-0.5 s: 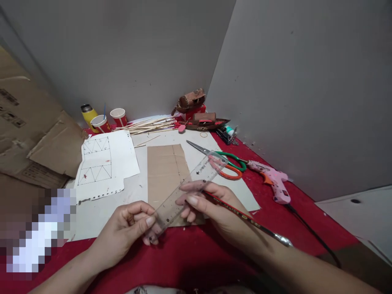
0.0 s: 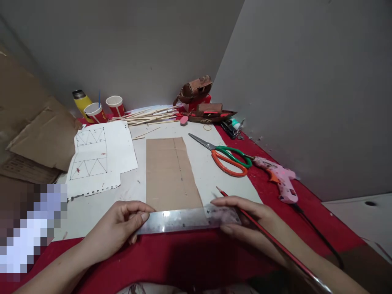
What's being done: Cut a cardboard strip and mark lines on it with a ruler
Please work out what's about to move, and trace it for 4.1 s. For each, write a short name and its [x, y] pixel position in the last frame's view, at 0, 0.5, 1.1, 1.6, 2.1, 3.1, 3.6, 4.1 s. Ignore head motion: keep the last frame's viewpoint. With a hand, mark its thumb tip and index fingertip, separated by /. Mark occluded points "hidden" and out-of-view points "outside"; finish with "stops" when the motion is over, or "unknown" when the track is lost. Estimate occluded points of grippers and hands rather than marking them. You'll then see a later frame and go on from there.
clear plastic ruler: [189, 219] [186, 206] [186, 203] stops
red and black pencil: [269, 238] [244, 218] [242, 216] [239, 215] [238, 212] [223, 187] stops
left hand: [151, 212]/[155, 217] [148, 214]/[154, 197] [151, 214]/[154, 200] [149, 214]/[154, 203] [163, 226]/[160, 205] [160, 231]/[163, 210] [152, 232]/[162, 212] [152, 234]/[161, 212]
right hand: [219, 223]/[211, 204] [215, 214]/[207, 200] [217, 207]/[208, 198] [215, 207]/[208, 204] [215, 204]/[210, 201] [218, 204]/[209, 198] stops

